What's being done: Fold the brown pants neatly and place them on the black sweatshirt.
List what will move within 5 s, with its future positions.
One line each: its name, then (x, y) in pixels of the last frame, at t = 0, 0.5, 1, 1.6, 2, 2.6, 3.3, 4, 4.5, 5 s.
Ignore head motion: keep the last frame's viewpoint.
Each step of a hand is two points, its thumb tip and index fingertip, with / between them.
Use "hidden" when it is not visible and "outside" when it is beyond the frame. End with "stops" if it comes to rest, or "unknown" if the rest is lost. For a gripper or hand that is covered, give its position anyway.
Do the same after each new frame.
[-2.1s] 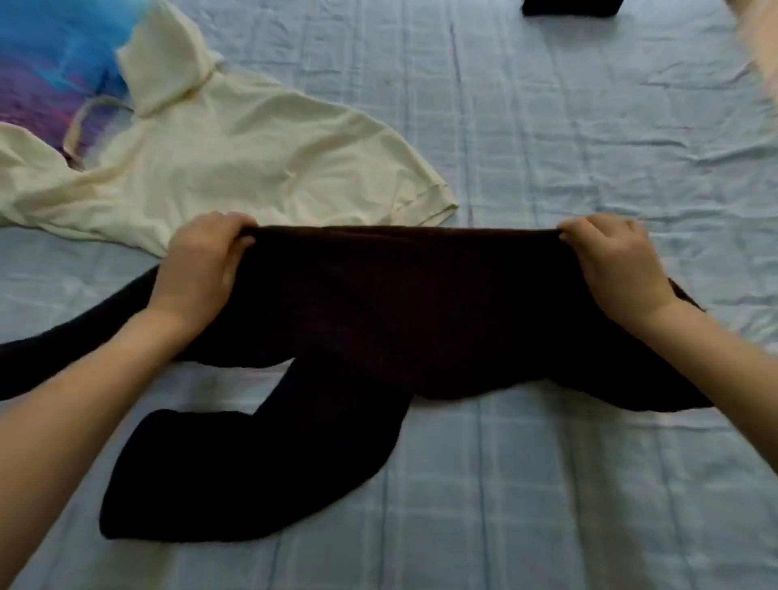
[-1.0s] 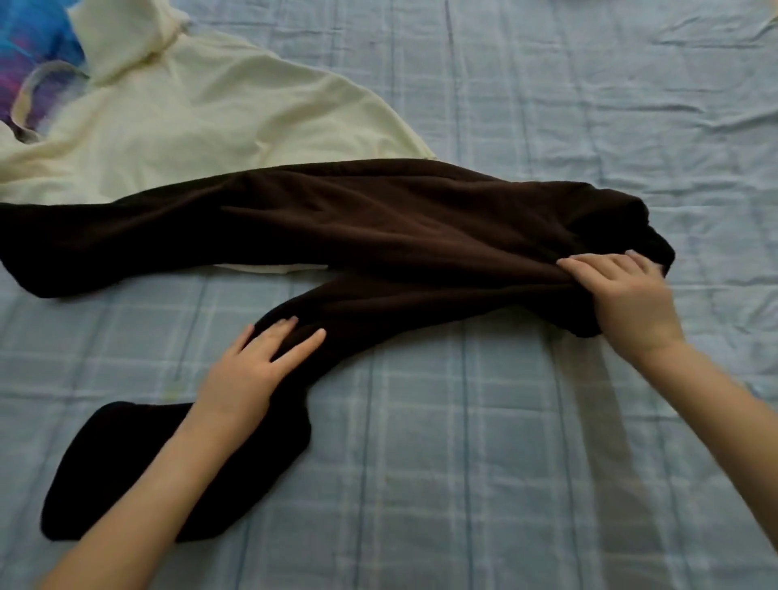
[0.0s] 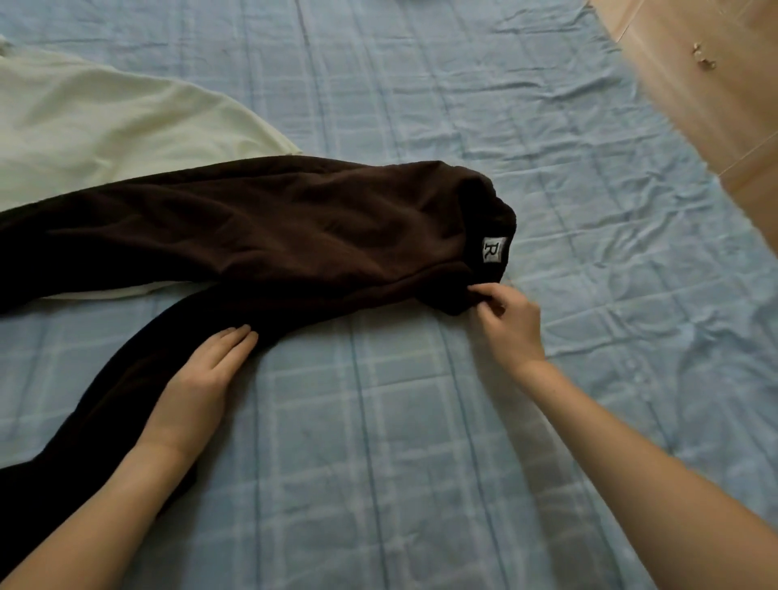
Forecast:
brown pants: (267, 262) (325, 307) (330, 316) (379, 355) (343, 351) (371, 389) (454, 380) (503, 364) (539, 385) (604, 403)
left hand: (208, 386)/(243, 340) (227, 458)/(254, 424) (305, 454)/(314, 411) (310, 464)/(336, 444) (391, 521)/(386, 470) outside/(447, 560) (624, 448)/(588, 397) (649, 335)/(651, 307) (743, 379)/(750, 352) (728, 280)/(715, 270)
right hand: (487, 306)/(473, 289) (622, 330)/(586, 293) (498, 413)/(486, 376) (618, 391)/(599, 385) (527, 449)/(502, 414) (573, 503)/(550, 472) (634, 390)/(644, 396) (740, 455)/(771, 456) outside (715, 416)/(725, 373)

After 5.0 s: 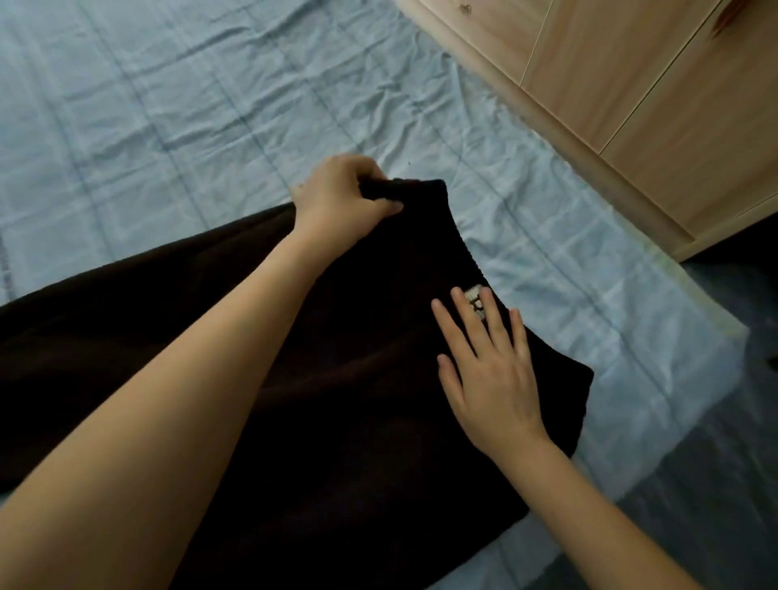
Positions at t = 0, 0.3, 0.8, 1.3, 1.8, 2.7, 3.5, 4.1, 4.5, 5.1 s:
brown pants: (304, 395) (314, 387) (229, 417) (156, 458) outside outside outside outside outside outside
left hand: (401, 198)/(386, 193) (406, 226)/(409, 187) (382, 304)/(376, 255) outside/(69, 550) outside outside outside outside outside outside
right hand: (444, 351)/(443, 300) (436, 330)/(442, 285) (422, 341)/(436, 290) outside/(117, 523) outside outside outside outside outside outside

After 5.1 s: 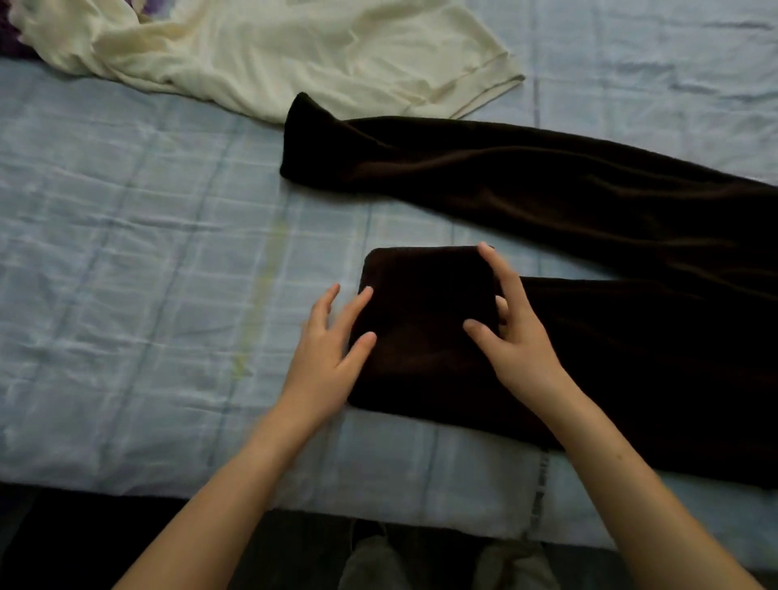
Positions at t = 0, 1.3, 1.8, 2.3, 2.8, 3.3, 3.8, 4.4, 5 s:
brown pants: (608, 304) (734, 306) (738, 319) (738, 306) (645, 196) (550, 157) (547, 169) (524, 188) (497, 177)
left hand: (369, 334)/(368, 290) (719, 376)/(712, 339) (693, 391)/(687, 350) (669, 377)/(669, 337) (404, 203)/(408, 155) (308, 107)/(301, 102) (304, 143)/(280, 115) (342, 174)/(348, 146) (297, 184)/(277, 176)
right hand: (467, 322)/(480, 246) outside outside (742, 390)/(730, 349) (532, 241)/(541, 189) (487, 230)/(478, 180) (449, 183)/(454, 159) (435, 186)/(440, 162) (436, 187)/(441, 164)

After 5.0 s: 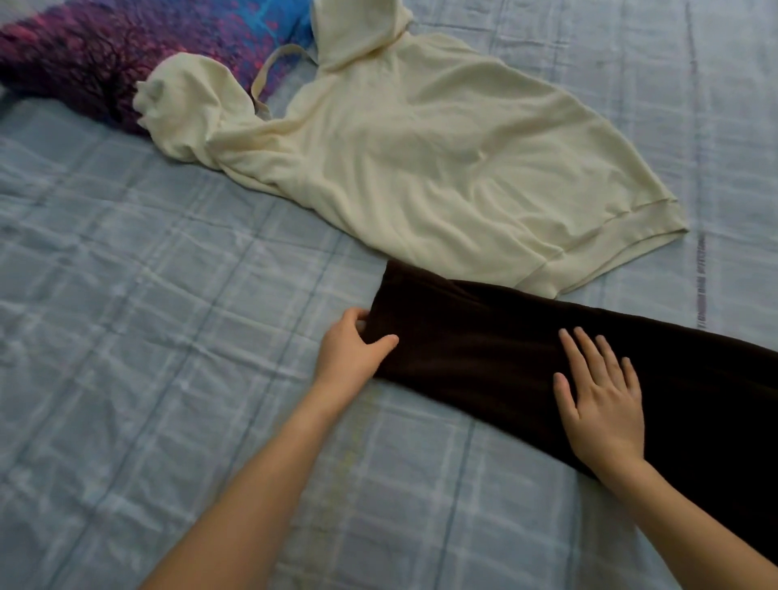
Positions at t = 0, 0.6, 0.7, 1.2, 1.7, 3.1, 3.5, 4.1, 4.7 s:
brown pants: (663, 408) outside outside outside outside outside outside outside outside
left hand: (391, 336)/(368, 316) (583, 397)/(587, 353) (639, 441)/(645, 383) (756, 459)/(754, 408) outside outside outside outside outside
right hand: (561, 374)/(568, 335) (583, 338)/(588, 277) (650, 356)/(669, 287) outside outside outside outside outside outside

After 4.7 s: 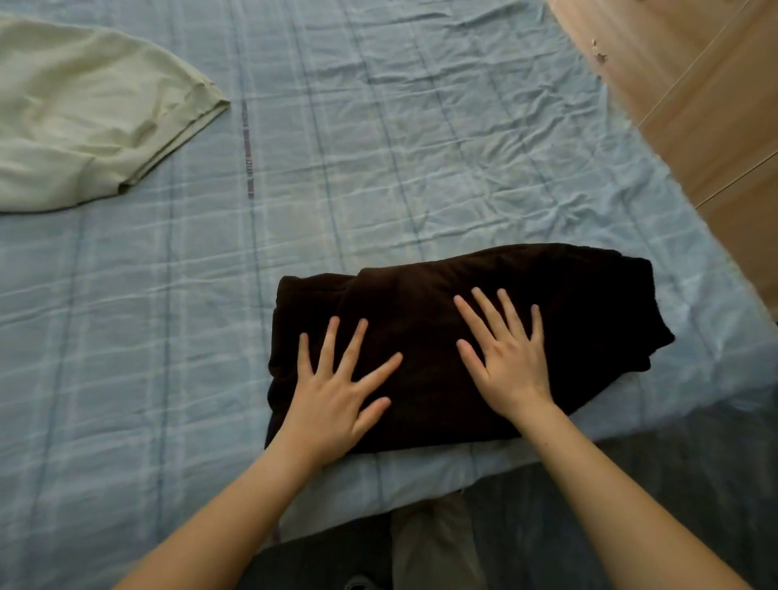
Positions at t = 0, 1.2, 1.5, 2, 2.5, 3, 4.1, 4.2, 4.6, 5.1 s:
brown pants: (450, 350) (468, 345) (472, 345) (473, 337) (455, 341) (443, 341) hidden hidden hidden outside
left hand: (386, 397)/(392, 353) (406, 349)/(402, 306) (402, 348)/(394, 312) (445, 295)/(450, 254) (419, 307)/(446, 259) (423, 295)/(454, 266) unknown
right hand: (463, 342)/(463, 301) (512, 315)/(501, 277) (511, 321)/(503, 284) (479, 362)/(495, 328) (469, 396)/(530, 386) (450, 372)/(532, 377) unknown

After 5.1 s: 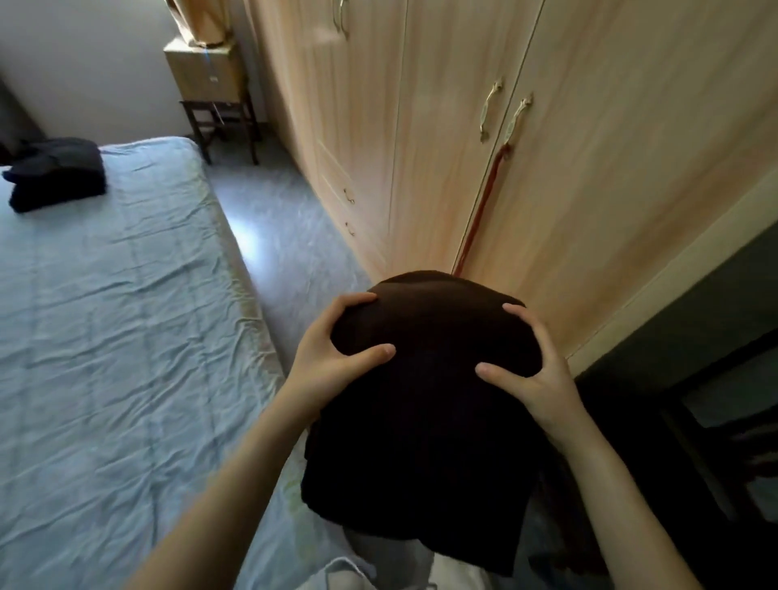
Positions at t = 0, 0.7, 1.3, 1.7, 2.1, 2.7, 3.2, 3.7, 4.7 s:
brown pants: (425, 401) (354, 258) (260, 129) (211, 77) (160, 79) (123, 127) (128, 143) (137, 157) (136, 165)
left hand: (394, 348)/(377, 299) (310, 238)/(279, 215) (230, 113)/(206, 97) (182, 59)/(155, 50) (129, 65)/(104, 62) (104, 126)/(90, 119) (118, 163)/(90, 166) (130, 181)/(137, 205) (120, 163)/(97, 165)
right hand: (474, 369)/(501, 307) (361, 218)/(352, 179) (268, 103)/(270, 77) (214, 64)/(204, 37) (154, 64)/(138, 44) (130, 118)/(133, 104) (145, 134)/(137, 131) (124, 151)/(107, 156) (126, 163)/(108, 166)

